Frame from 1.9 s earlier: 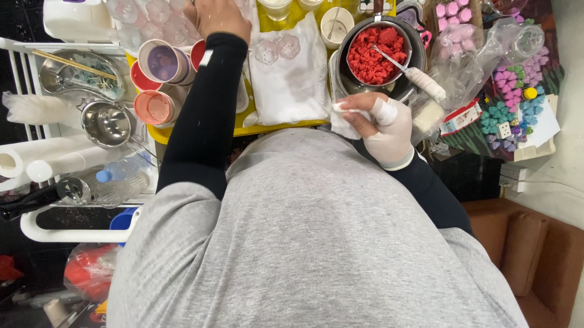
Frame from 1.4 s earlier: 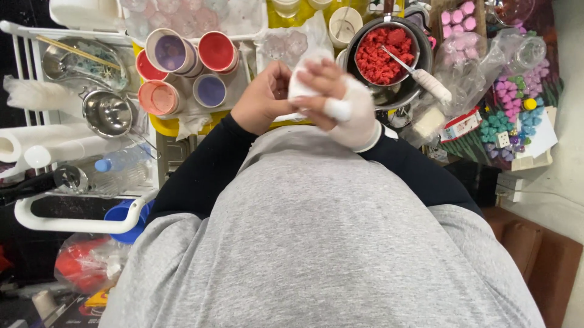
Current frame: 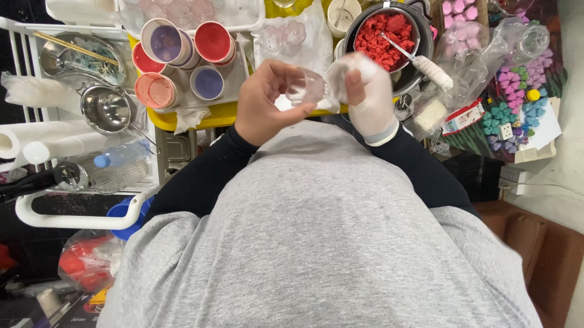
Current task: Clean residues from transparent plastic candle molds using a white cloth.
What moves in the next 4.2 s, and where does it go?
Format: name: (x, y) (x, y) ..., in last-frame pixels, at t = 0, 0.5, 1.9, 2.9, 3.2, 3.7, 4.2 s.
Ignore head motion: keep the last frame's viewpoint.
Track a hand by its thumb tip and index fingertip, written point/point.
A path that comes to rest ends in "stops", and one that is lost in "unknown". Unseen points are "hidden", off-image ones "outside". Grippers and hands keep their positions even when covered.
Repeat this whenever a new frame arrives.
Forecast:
white wiping cloth: (341, 77) (314, 92) (322, 79) (326, 84) (323, 80) (332, 80) (331, 85)
left hand: (311, 107)/(298, 76) (305, 113)/(310, 72) (317, 118)/(313, 80) (309, 106)/(304, 84) (313, 104)/(307, 86) (316, 102)/(306, 83) (312, 101)/(294, 77)
right hand: (348, 76)/(333, 76) (309, 105)/(302, 88) (352, 76)/(296, 75) (325, 86)/(307, 77) (329, 81)/(310, 76) (331, 80)/(308, 77) (325, 87)/(301, 83)

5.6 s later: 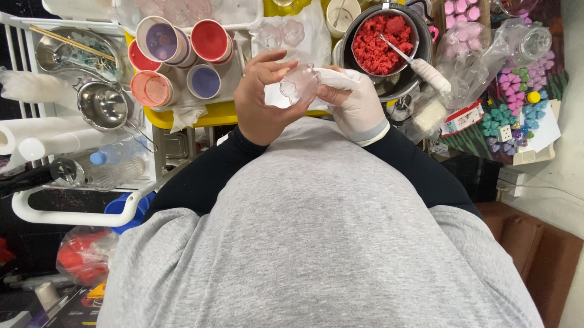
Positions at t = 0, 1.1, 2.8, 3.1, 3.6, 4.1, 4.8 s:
white wiping cloth: (330, 82) (334, 88) (358, 90) (337, 66) (290, 63) (310, 62) (332, 82)
pinkish transparent candle mold: (300, 86) (240, 64) (278, 53) stops
pinkish transparent candle mold: hidden hidden hidden (262, 26) (290, 84) (306, 81) (317, 94)
left hand: (309, 95)/(284, 74) (258, 71)/(234, 52) outside (276, 35)/(251, 15) (310, 99)/(293, 75) (312, 98)/(299, 69) (317, 110)/(314, 75)
right hand: (319, 88)/(313, 74) (343, 95)/(341, 87) (372, 91)/(367, 80) (344, 77)/(336, 54) (302, 78)/(285, 59) (307, 101)/(306, 58) (318, 106)/(310, 92)

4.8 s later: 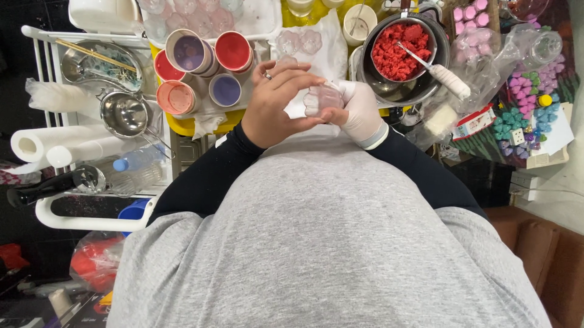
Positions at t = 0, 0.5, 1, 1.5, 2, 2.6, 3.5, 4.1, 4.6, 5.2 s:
white wiping cloth: (338, 89) (340, 85) (328, 94) (327, 79) (312, 106) (331, 95) (331, 84) (351, 77) (345, 102) (350, 91)
pinkish transparent candle mold: (323, 101) (320, 99) (307, 101) (307, 89) (305, 75) (312, 90) (317, 94) (320, 92) (322, 98) (321, 91)
left hand: (323, 117)/(319, 83) (330, 125)/(326, 76) (321, 119)/(312, 71) (279, 66)/(301, 46) (276, 62)/(324, 61) (303, 88)/(323, 69) (299, 86)/(325, 83) (318, 109)/(321, 72) (323, 115)/(328, 79) (318, 104)/(320, 69)
right hand: (324, 113)/(316, 99) (339, 107)/(320, 75) (319, 109)/(324, 104) (329, 89)/(324, 71) (319, 120)/(306, 112) (326, 102)/(328, 96) (337, 105)/(333, 81) (365, 78)/(358, 64) (348, 102)/(349, 93) (352, 88)/(352, 71)

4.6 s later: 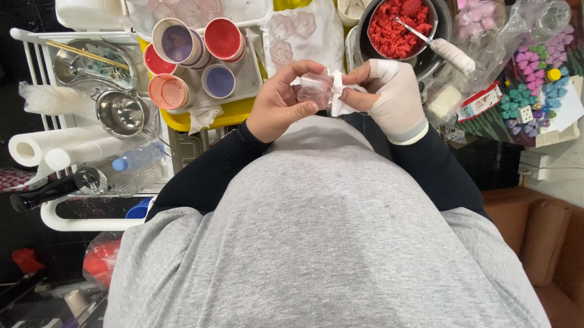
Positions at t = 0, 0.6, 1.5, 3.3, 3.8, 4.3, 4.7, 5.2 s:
white wiping cloth: (339, 93) (344, 81) (335, 72) (341, 97) (344, 96) (333, 59) (308, 73) (325, 76)
pinkish transparent candle mold: (315, 90) (313, 83) (312, 85) (290, 51) stops
clear plastic candle mold: hidden hidden hidden hidden hidden (279, 28) (300, 85) (322, 97)
left hand: (317, 108)/(321, 69) (311, 96)/(313, 58) (308, 95)/(317, 63) outside outside (279, 43)/(256, 21) (318, 103)/(301, 74) (328, 115)/(323, 74)
right hand: (343, 93)/(343, 83) (346, 78)/(346, 60) (337, 92)/(347, 63) (348, 100)/(354, 91) (350, 99)/(356, 89) (339, 71)/(344, 59) (320, 71)/(307, 63) (324, 108)/(304, 81)

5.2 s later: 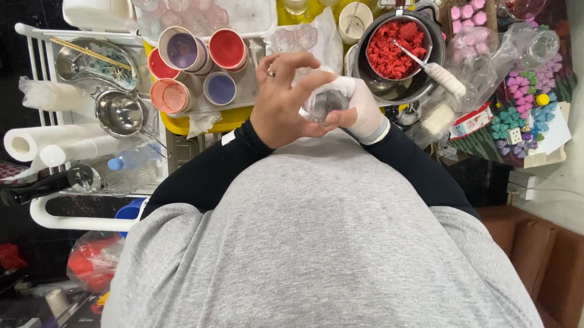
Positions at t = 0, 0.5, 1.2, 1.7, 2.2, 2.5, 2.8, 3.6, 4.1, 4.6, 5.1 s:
white wiping cloth: (330, 84) (339, 94) (308, 95) (312, 96) (327, 125) (323, 87) (307, 105) (327, 103) (315, 94) (326, 120) (319, 123)
clear plastic candle mold: (327, 104) (318, 97) hidden hidden (308, 82) (306, 87) (303, 83) (295, 71) (299, 90) (303, 98) (304, 93)
left hand: (331, 122)/(330, 82) (334, 118)/(323, 84) (287, 71)/(322, 71) (292, 73)/(328, 78) (283, 69)/(317, 67) (290, 72)/(314, 60) (283, 71)/(319, 70) (274, 66)/(299, 50) (303, 89)/(310, 61) (299, 98)/(323, 72) (293, 93)/(317, 71)
right hand: (330, 114)/(309, 88) (362, 77)/(327, 107) (318, 102)/(303, 86) (307, 107)/(301, 88) (319, 120)/(321, 119) (322, 96)/(323, 78) (306, 109)/(294, 104) (323, 107)/(325, 98) (315, 97)/(313, 67) (317, 114)/(309, 102) (309, 123)/(299, 118)

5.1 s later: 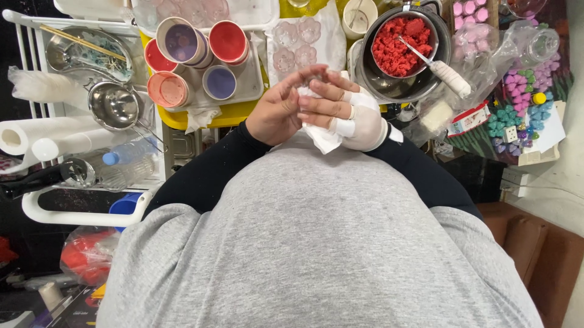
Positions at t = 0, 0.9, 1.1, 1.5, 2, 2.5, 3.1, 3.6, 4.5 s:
white wiping cloth: (321, 120) (357, 75) (311, 93) (319, 95) (318, 93) (312, 95) (363, 68) (320, 90) (333, 95)
clear plastic candle mold: (306, 90) (307, 81) (296, 86) (302, 89) (302, 83) (295, 78) (312, 93) (309, 82) (309, 85)
left hand: (295, 90)/(319, 67) (292, 68)/(310, 61) (290, 59)/(317, 54) (300, 73)/(311, 64) (304, 78)/(307, 62) (295, 77)/(297, 60) (309, 93)/(316, 58) (295, 82)/(315, 58) (296, 72)/(320, 69)
right hand: (311, 120)/(300, 115) (343, 78)/(341, 55) (318, 101)/(309, 70) (316, 92)/(314, 81) (315, 87)/(316, 80) (302, 96)/(311, 82) (366, 59)/(362, 53) (310, 94)/(314, 71) (322, 98)/(325, 90)

